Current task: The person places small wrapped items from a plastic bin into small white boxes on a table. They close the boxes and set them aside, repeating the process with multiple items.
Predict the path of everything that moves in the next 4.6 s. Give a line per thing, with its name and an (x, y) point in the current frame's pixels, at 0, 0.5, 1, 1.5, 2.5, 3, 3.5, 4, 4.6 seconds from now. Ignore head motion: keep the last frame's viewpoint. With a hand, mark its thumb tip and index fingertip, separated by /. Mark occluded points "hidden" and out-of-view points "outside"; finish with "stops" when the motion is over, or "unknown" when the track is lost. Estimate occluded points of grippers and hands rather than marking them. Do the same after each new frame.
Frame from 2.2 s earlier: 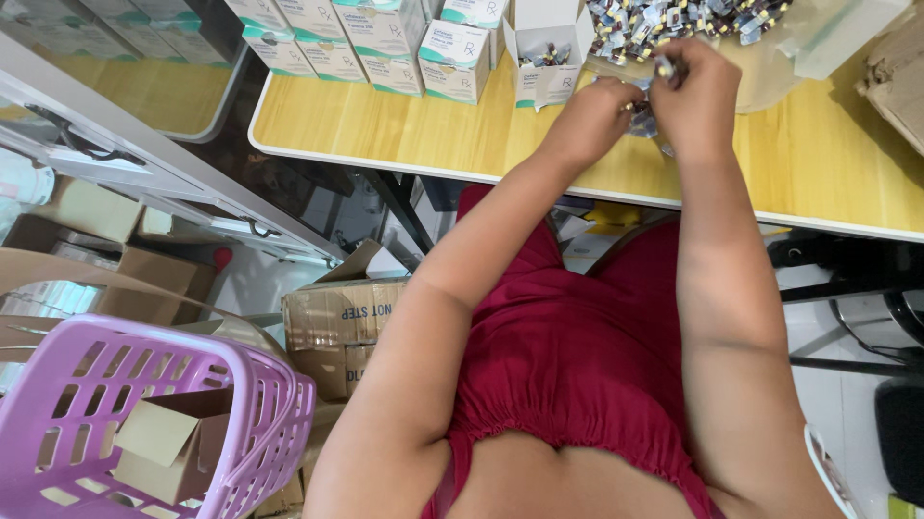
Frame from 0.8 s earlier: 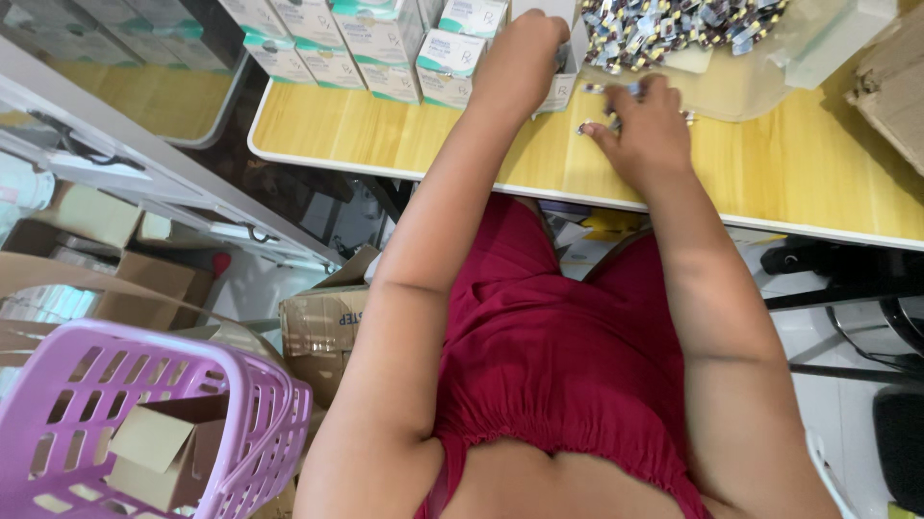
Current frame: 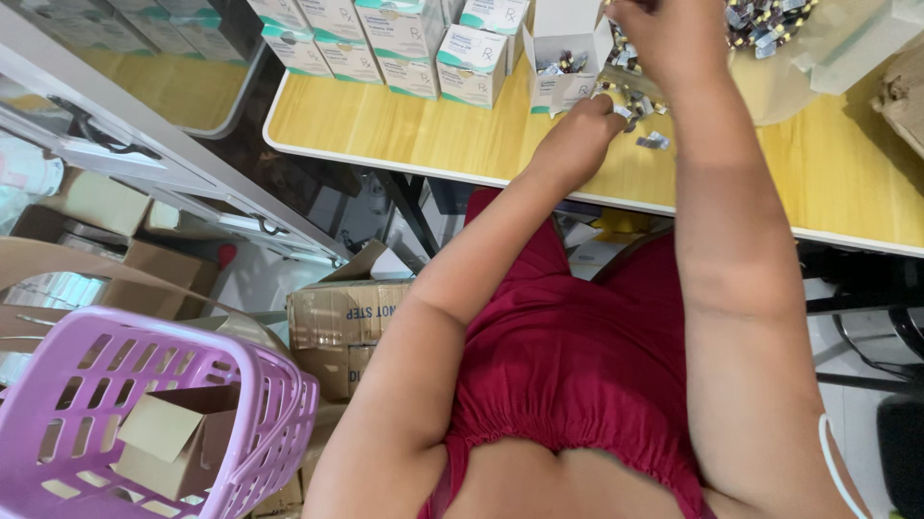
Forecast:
bunch of foil-wrapped capsules: hidden hidden hidden (640, 113) (640, 113) (640, 113) (652, 129) (655, 134) (643, 116)
left hand: (602, 137)/(619, 130) (606, 135)/(624, 130) (606, 133)/(624, 125) (615, 133)/(635, 115) (547, 71)/(554, 53) (550, 79)/(558, 72) (611, 144)/(623, 133) (650, 162)/(653, 105) (639, 98)/(653, 77)
right hand: (621, 14)/outside outside (613, 68)/(616, 39) (671, 66)/(667, 50) (604, 9)/outside (633, 30)/(617, 16) (645, 123)/(653, 90) (657, 154)/(670, 103) (657, 112)/(657, 103)

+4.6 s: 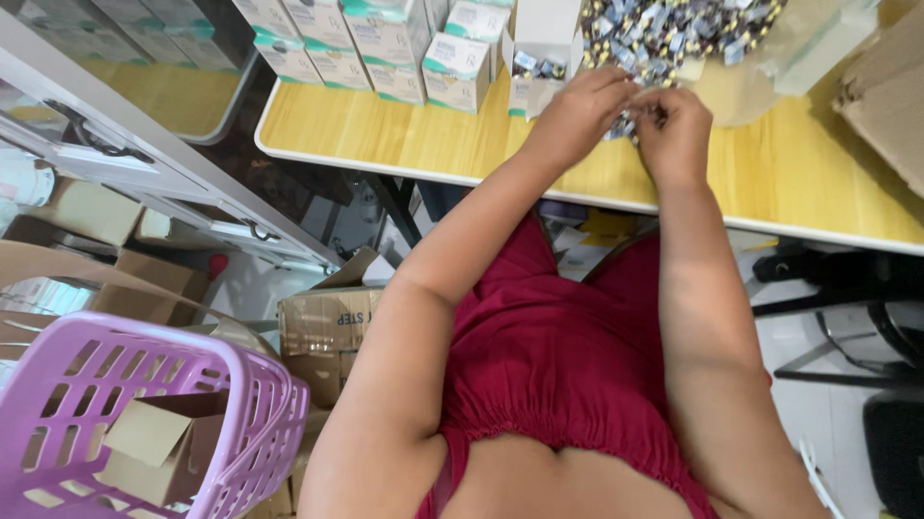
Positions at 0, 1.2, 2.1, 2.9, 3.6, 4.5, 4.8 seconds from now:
bunch of foil-wrapped capsules: (625, 115) (551, 59) hidden hidden hidden hidden hidden
bunch of foil-wrapped capsules: hidden (628, 116) (628, 116) (634, 124) (623, 122) (601, 89) (564, 60)
left hand: (622, 99)/(634, 79) (526, 63)/(535, 43) (599, 141)/(611, 131) (605, 153)/(622, 130) (593, 139)/(612, 129) (585, 109)/(608, 92) (558, 58)/(573, 32)
right hand: (640, 114)/(639, 105) (603, 18)/outside (632, 72)/(640, 52) (650, 141)/(657, 98) (639, 73)/(638, 54) (647, 10)/(652, 2) (622, 126)/(635, 101)

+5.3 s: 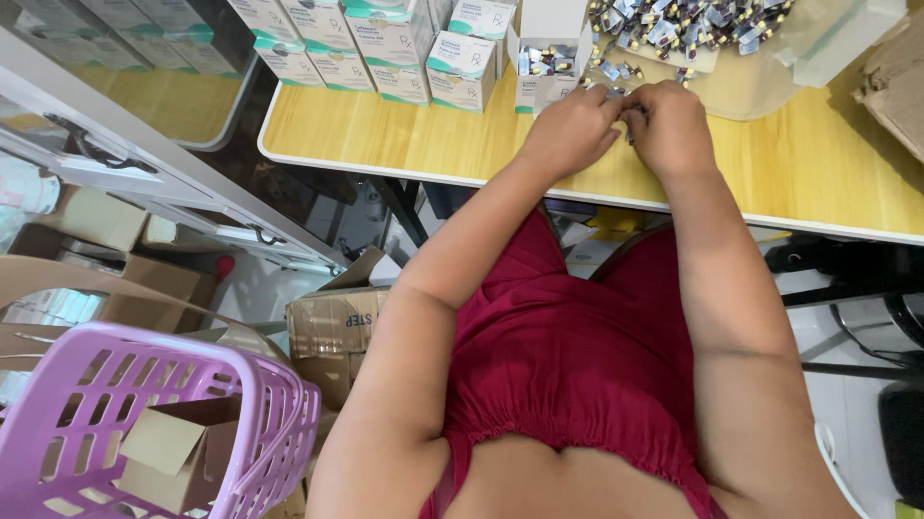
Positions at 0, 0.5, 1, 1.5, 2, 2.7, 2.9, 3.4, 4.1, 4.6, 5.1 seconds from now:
few foil-wrapped capsules: hidden hidden hidden (636, 74) (673, 68) (666, 71) (665, 72) (663, 68) (535, 53) hidden hidden
left hand: (616, 133)/(619, 104) (618, 128)/(620, 109) (620, 132)/(624, 124) (620, 136)/(629, 120) (617, 137)/(622, 122) (614, 134)/(618, 123) (605, 127)/(615, 117) (547, 45)/(555, 24) (582, 140)/(583, 123) (582, 133)/(589, 108) (589, 138)/(602, 113)
right hand: (628, 114)/(627, 104) (596, 21)/(603, 6) (618, 29)/(610, 13) (639, 85)/(629, 62) (665, 76)/(662, 48) (659, 81)/(656, 54) (657, 81)/(655, 54) (657, 78)/(654, 51) (548, 55)/(556, 47) (593, 55)/(591, 32) (653, 92)/(649, 73)

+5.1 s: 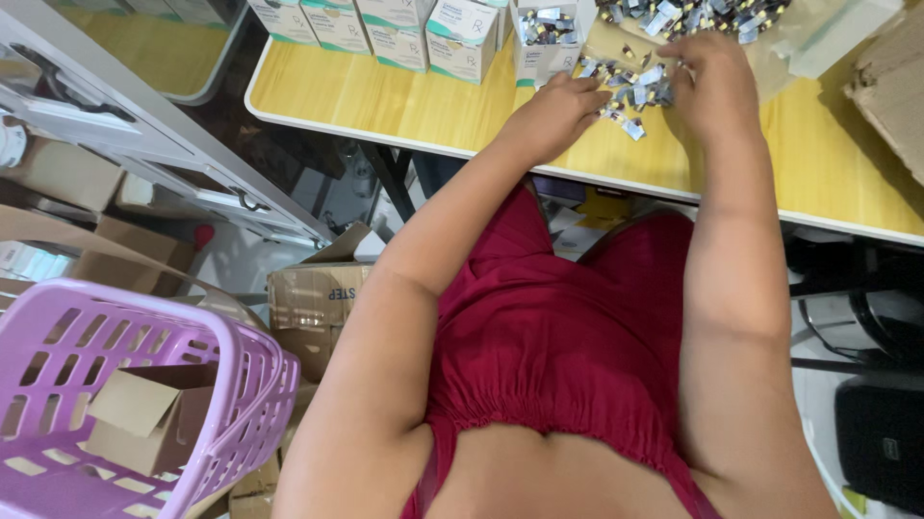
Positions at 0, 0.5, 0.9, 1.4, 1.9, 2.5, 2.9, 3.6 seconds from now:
bunch of foil-wrapped capsules: (628, 91) (615, 94) (613, 89) (613, 89) (614, 88) (574, 13) (544, 24) (544, 24)
few foil-wrapped capsules: hidden hidden hidden hidden hidden (626, 95) (648, 81) outside
left hand: (593, 121)/(608, 95) (606, 133)/(608, 109) (597, 118)/(602, 111) (597, 113)/(597, 110) (597, 114)/(600, 106) (560, 25)/(574, 4) (592, 81)/(598, 71) (594, 105)/(604, 99)
right hand: (662, 76)/(660, 56) (634, 96)/(633, 85) (619, 25)/(621, 9) (620, 2)/outside (610, 125)/(631, 69) (614, 103)/(623, 92) (633, 83)/(642, 73) (583, 5)/outside

